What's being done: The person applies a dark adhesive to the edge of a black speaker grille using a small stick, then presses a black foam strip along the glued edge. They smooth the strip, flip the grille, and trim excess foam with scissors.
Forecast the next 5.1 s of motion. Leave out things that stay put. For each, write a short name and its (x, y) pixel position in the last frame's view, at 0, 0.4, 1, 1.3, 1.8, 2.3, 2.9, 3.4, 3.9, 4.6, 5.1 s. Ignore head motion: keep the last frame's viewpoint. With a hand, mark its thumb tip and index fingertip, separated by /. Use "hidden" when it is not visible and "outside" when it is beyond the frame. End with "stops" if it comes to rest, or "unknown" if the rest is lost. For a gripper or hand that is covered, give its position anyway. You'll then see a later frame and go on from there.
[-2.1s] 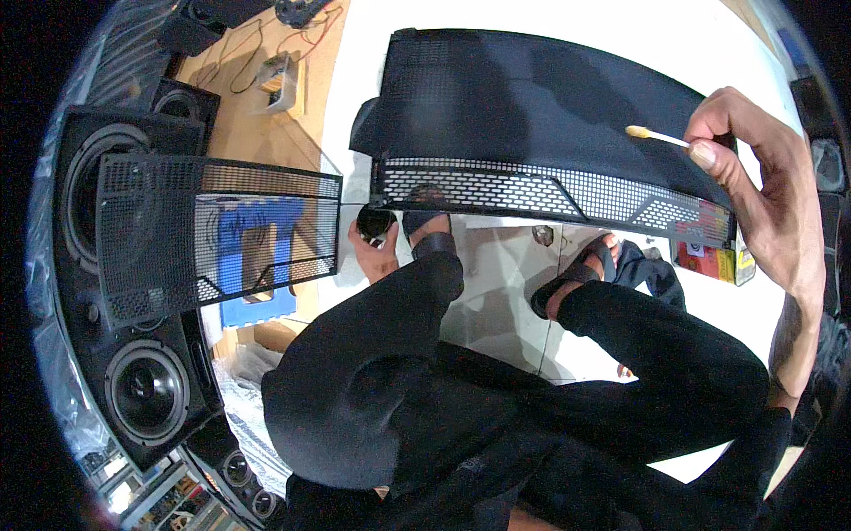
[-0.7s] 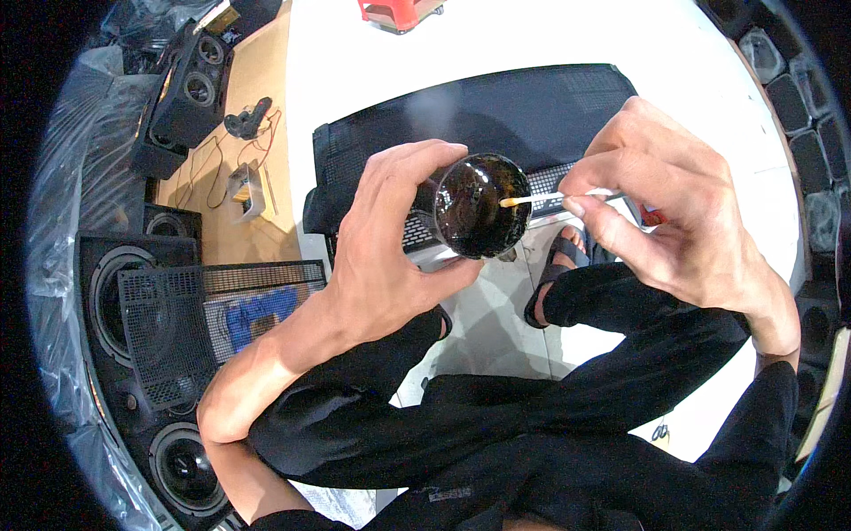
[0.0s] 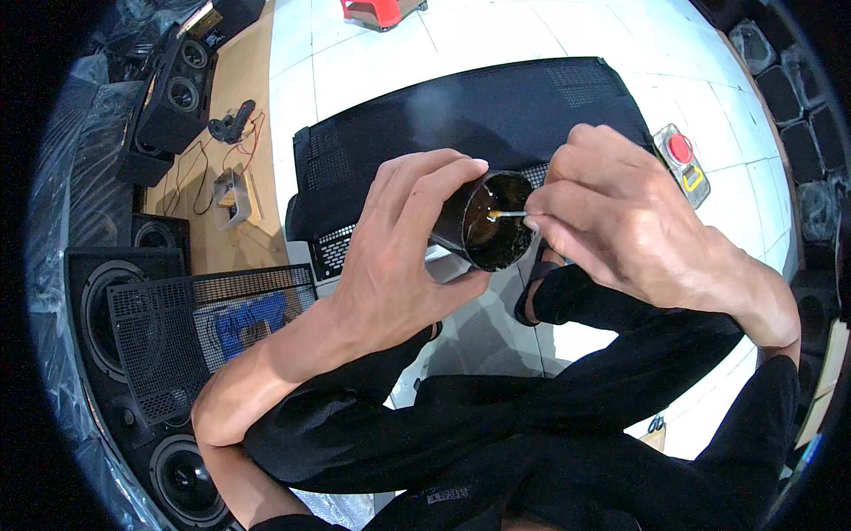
dark glue cup: (492, 220) (493, 219) (494, 219) (490, 216) (492, 214) (488, 213) (488, 210) (490, 209) (471, 211) (425, 177) (392, 184)
cotton swab glue stick: (516, 214) (522, 209) (518, 221) (523, 208) (521, 206) (518, 192) (518, 194) (522, 188) (618, 141) (625, 166) (595, 188)
left hand: (475, 260)/(484, 166) (476, 261)/(485, 166) (480, 262)/(488, 166) (476, 259)/(484, 162) (477, 257)/(483, 162) (471, 256)/(476, 159) (472, 257)/(476, 155) (466, 253)/(467, 154) (458, 256)/(458, 163) (433, 228)/(402, 126) (411, 233)/(367, 133)
right hand: (541, 233)/(549, 212) (551, 225)/(557, 206) (539, 232)/(558, 215) (543, 226)/(557, 209) (546, 213)/(567, 197) (546, 179)/(584, 201) (551, 179)/(567, 196) (553, 179)/(551, 189) (632, 133)/(625, 157) (638, 155)/(631, 161) (613, 179)/(610, 172)

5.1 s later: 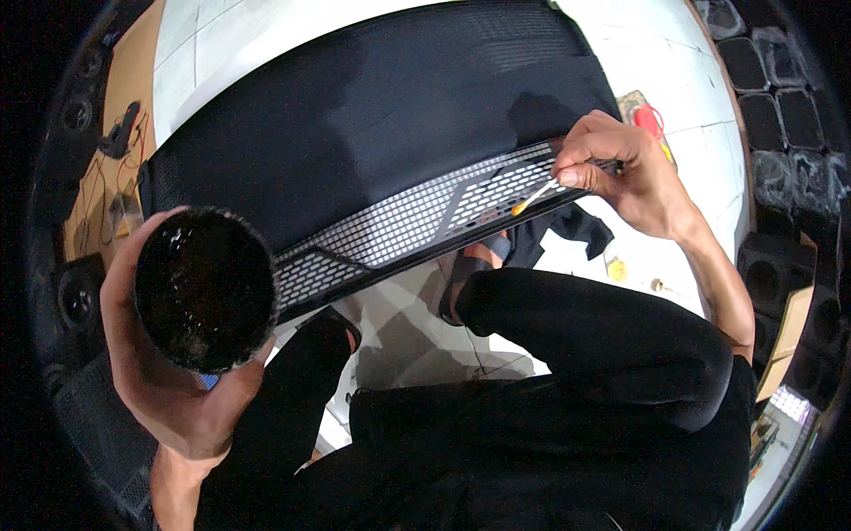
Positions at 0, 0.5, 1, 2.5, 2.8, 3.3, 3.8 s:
dark glue cup: (206, 289) (197, 315) (210, 303) (209, 298) (206, 297) (202, 308) (201, 309)
cotton swab glue stick: (535, 196) (489, 216) (393, 260) (403, 250) (403, 250) (403, 250) (476, 221)
left hand: (257, 345)/(151, 220) (257, 383)/(127, 246) (255, 379)/(131, 239) (269, 389)/(128, 228) (265, 385)/(116, 228) (255, 391)/(116, 239) (262, 375)/(129, 237)
right hand: (562, 184)/(558, 171) (520, 199)/(513, 187) (425, 241)/(422, 230) (436, 214)/(425, 208) (351, 242)/(348, 236) (430, 212)/(420, 205) (510, 183)/(504, 181)

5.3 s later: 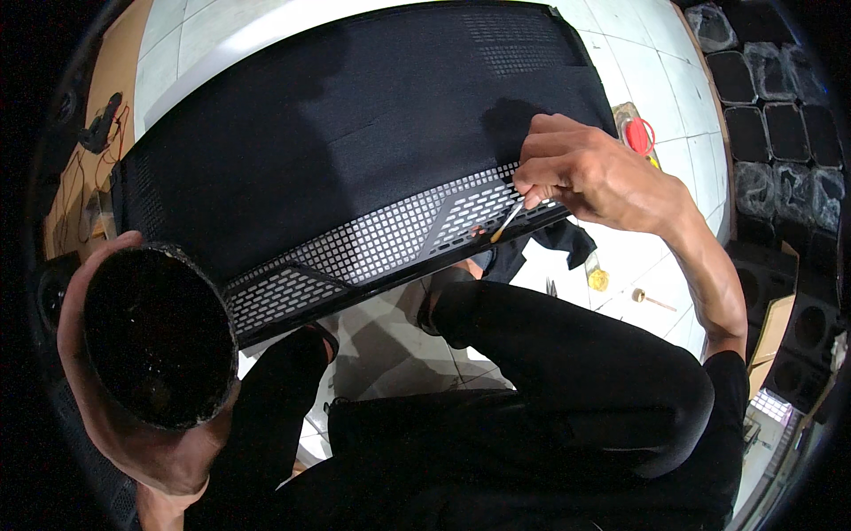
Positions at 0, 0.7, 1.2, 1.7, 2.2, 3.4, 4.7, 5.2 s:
dark glue cup: (160, 335) (171, 332) stops
cotton swab glue stick: (508, 219) (424, 250) (443, 234) (456, 214) (469, 197) (470, 196) (478, 190) (474, 189)
left hand: (205, 394)/(102, 272) (229, 394)/(103, 261) (235, 399)/(98, 260) (230, 392)/(103, 262) (231, 390)/(110, 255) (238, 399)/(105, 264) (237, 396)/(107, 259) (227, 390)/(106, 259)
right hand: (548, 196)/(536, 191) (462, 214)/(456, 208) (484, 200)/(469, 194) (502, 180)/(487, 178) (520, 172)/(504, 169) (513, 181)/(501, 174) (524, 178)/(512, 173) (525, 181)/(509, 177)

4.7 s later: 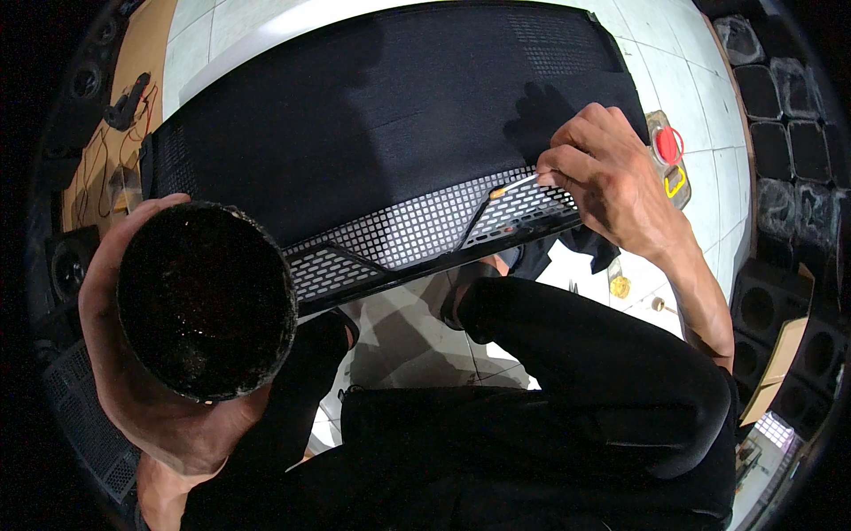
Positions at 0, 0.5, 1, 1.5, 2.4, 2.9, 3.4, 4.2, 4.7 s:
dark glue cup: (207, 301) (207, 302) (201, 303) (191, 304) (176, 297) stops
cotton swab glue stick: (516, 185) (512, 183) (527, 182) (542, 177) (562, 170) (573, 167) (584, 163) (553, 167) (566, 163)
left hand: (264, 371)/(141, 216) (255, 364)/(140, 217) (256, 363)/(142, 217) (244, 358)/(133, 220) (227, 349)/(121, 217) (222, 342)/(120, 214) (218, 343)/(118, 216) (223, 343)/(121, 212) (227, 345)/(122, 213)
right hand: (561, 177)/(550, 170) (561, 179)/(547, 174) (572, 177)/(561, 171) (588, 169)/(574, 164) (601, 162)/(591, 151) (605, 161)/(606, 153) (618, 155)/(614, 146) (591, 162)/(583, 144) (603, 160)/(597, 148)

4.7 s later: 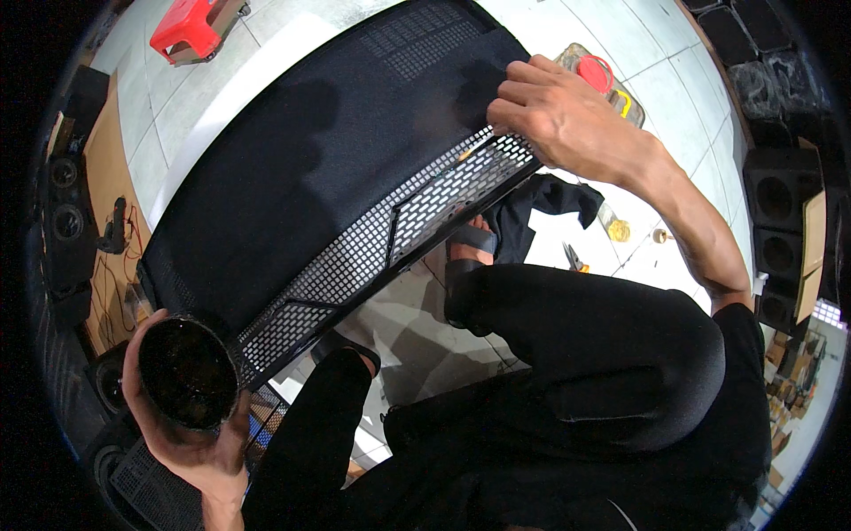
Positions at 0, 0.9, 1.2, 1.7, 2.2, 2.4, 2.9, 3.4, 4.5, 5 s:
dark glue cup: (189, 369) (306, 377) (318, 410) (339, 417) stops
cotton swab glue stick: (477, 145) outside (364, 445) (364, 416) (361, 418) (364, 415) (368, 419) (353, 417) (370, 416) (373, 422)
left hand: (238, 397)/(138, 330) (322, 409)/(220, 352) (332, 418)/(255, 396) (351, 423)/(276, 407) (355, 422)/(280, 410) (357, 423)/(283, 411) (357, 423)/(283, 411) (355, 424)/(290, 410) (355, 419)/(280, 412) (356, 422)/(282, 413)
right hand: (511, 125)/(504, 116) outside (423, 458)/(427, 448) (417, 419)/(414, 415) (403, 433)/(420, 413) (406, 426)/(422, 410) (404, 432)/(423, 410) (394, 422)/(410, 409) (400, 430)/(439, 387) (401, 436)/(442, 391)

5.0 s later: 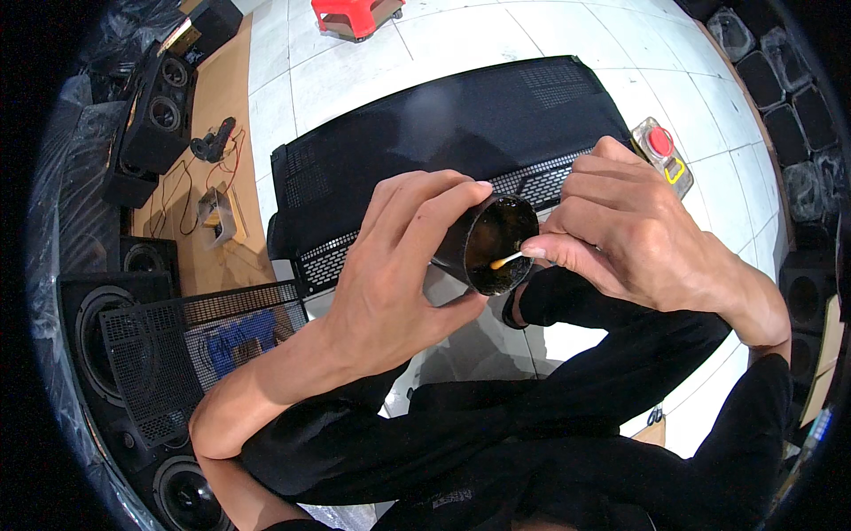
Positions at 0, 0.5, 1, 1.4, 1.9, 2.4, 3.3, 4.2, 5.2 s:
dark glue cup: (493, 244) (489, 234) (476, 226) (378, 207) (343, 234) (379, 203) (355, 236) stops
cotton swab glue stick: (511, 258) (525, 224) (533, 204) (669, 147) (642, 164) (637, 173) (577, 193) (589, 189) (628, 176)
left hand: (472, 287)/(490, 190) (469, 282)/(480, 179) (462, 272)/(461, 170) (402, 254)/(355, 156) (359, 264)/(321, 184) (400, 233)/(357, 161) (371, 276)/(330, 179) stops
right hand: (534, 263)/(565, 240) (543, 177)/(575, 221) (548, 164)/(578, 220) (682, 129)/(672, 126) (651, 148)/(644, 146) (644, 158)/(639, 156) (584, 178)/(584, 168) (599, 166)/(592, 161) (629, 154)/(628, 150)

